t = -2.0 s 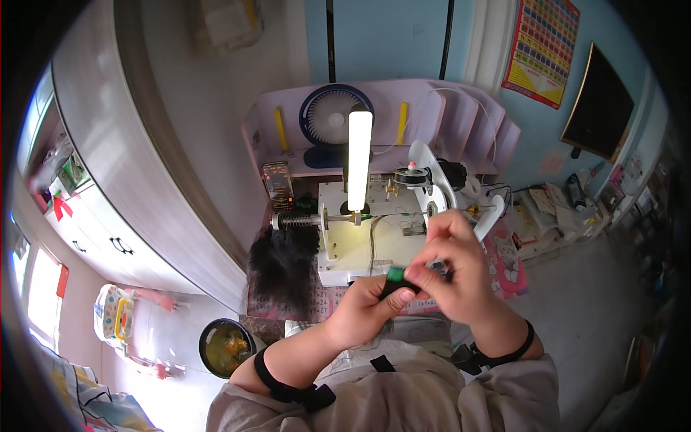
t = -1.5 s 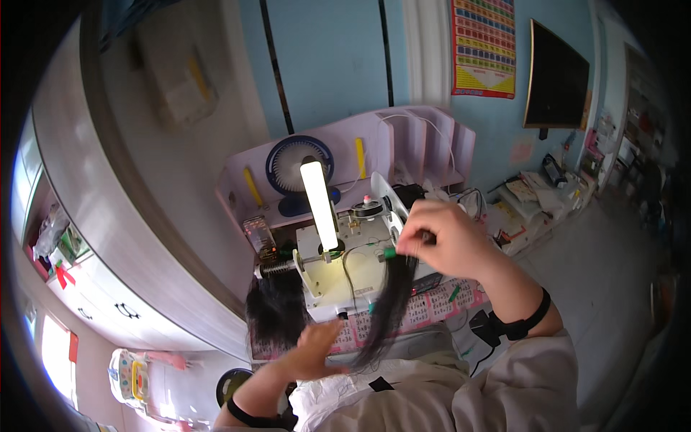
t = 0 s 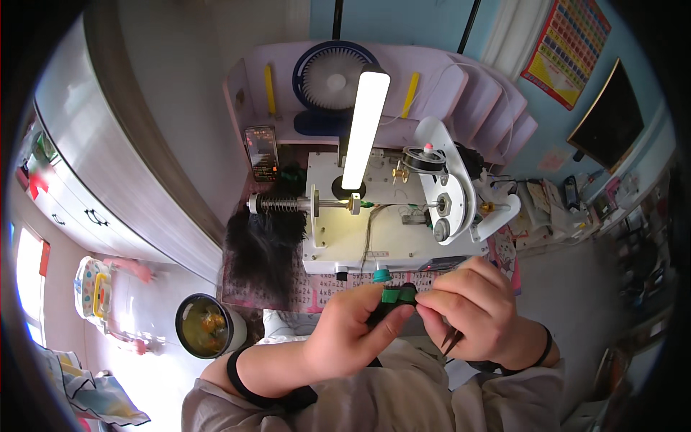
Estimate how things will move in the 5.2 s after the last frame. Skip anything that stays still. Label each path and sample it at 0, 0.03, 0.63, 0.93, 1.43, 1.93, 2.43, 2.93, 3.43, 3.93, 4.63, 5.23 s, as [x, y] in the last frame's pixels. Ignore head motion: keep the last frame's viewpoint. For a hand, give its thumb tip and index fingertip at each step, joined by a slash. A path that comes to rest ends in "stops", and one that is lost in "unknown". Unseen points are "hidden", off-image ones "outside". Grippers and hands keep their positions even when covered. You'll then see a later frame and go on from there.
black hair bundle: [385, 308] [385, 307] [389, 309] [382, 295] [395, 311] [388, 305] [392, 324] [380, 332] [408, 339] [334, 323] [350, 307] [376, 324]
green tape strip: [397, 294] [397, 293] [404, 298] [399, 284] [405, 298] [406, 295] [411, 314] [397, 327] [413, 323] hidden hidden hidden
black thread snips: [451, 337] [452, 336] [442, 320] [462, 316] [442, 321] [470, 284] [452, 297] [453, 301] [474, 304] [473, 304] [472, 305] [432, 306]
left hand: [408, 311]/[398, 313] [408, 312]/[396, 314] [405, 310]/[393, 302] [404, 304]/[387, 304] [407, 316]/[379, 313] [403, 315]/[403, 314] [403, 335]/[399, 328] [396, 351]/[405, 350] [405, 354]/[410, 357] [309, 283]/[326, 289] [350, 291]/[355, 292] [385, 331]/[392, 319]
right hand: [431, 305]/[432, 296] [430, 305]/[431, 296] [435, 297]/[433, 283] [431, 296]/[431, 283] [433, 298]/[434, 290] [429, 305]/[434, 293] [430, 318]/[432, 316] [470, 322]/[436, 308] [427, 314]/[441, 302] [565, 275]/[565, 277] [470, 297]/[473, 287] [391, 329]/[383, 298]

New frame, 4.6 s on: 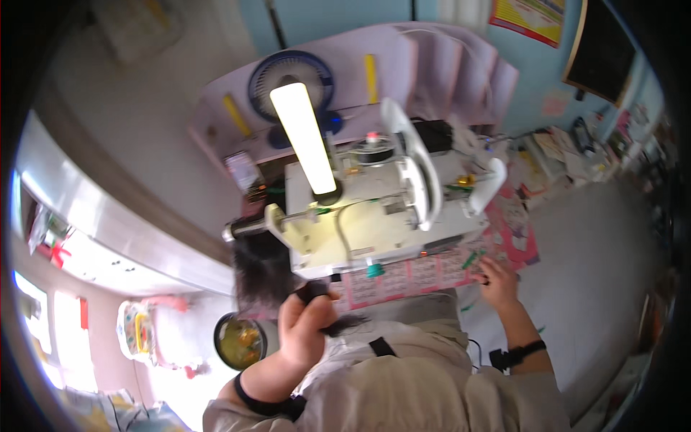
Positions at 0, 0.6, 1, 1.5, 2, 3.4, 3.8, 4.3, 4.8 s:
black hair bundle: [326, 313] [338, 331] [338, 330] [329, 337] [330, 406] [340, 396] [343, 394] [333, 386] [330, 318]
black thread snips: [485, 281] [384, 311] [370, 308] [388, 299] [399, 376] [380, 386] [447, 388] [434, 387] [404, 308]
left hand: [321, 299]/[332, 297] [352, 336]/[362, 322] [355, 343]/[368, 325] [328, 334]/[285, 268] [320, 406]/[348, 288] [352, 397]/[358, 377] [354, 391]/[350, 371] [363, 386]/[359, 369] [351, 317]/[345, 304]
right hand: [481, 273]/[482, 263] [345, 336]/[333, 308] [327, 321]/[333, 317] [337, 317]/[319, 281] [346, 393]/[340, 396] [357, 391]/[352, 379] [382, 397]/[390, 363] [374, 383]/[383, 381] [358, 311]/[366, 303]

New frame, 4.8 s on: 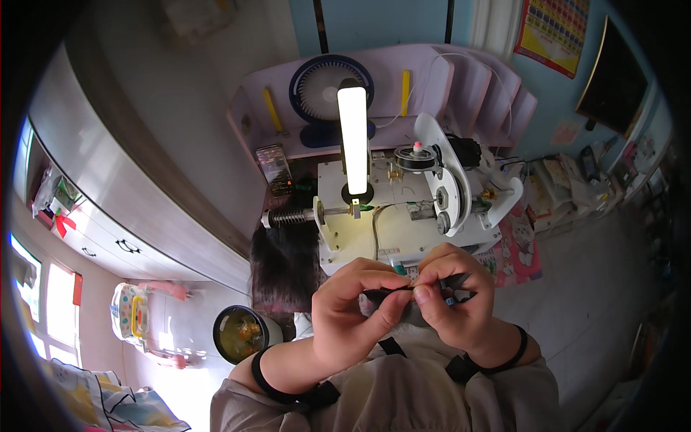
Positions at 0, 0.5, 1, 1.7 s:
black hair bundle: [387, 298] [373, 275] [374, 269] hidden
black thread snips: [453, 289] [438, 261] [432, 257] [417, 242]
left hand: [404, 298]/[403, 285] [393, 268]/[387, 262] [394, 271]/[389, 252] [389, 235]/[383, 213]
right hand: [413, 292]/[422, 285] [403, 262]/[413, 256] [409, 256]/[411, 253] [401, 229]/[400, 231]

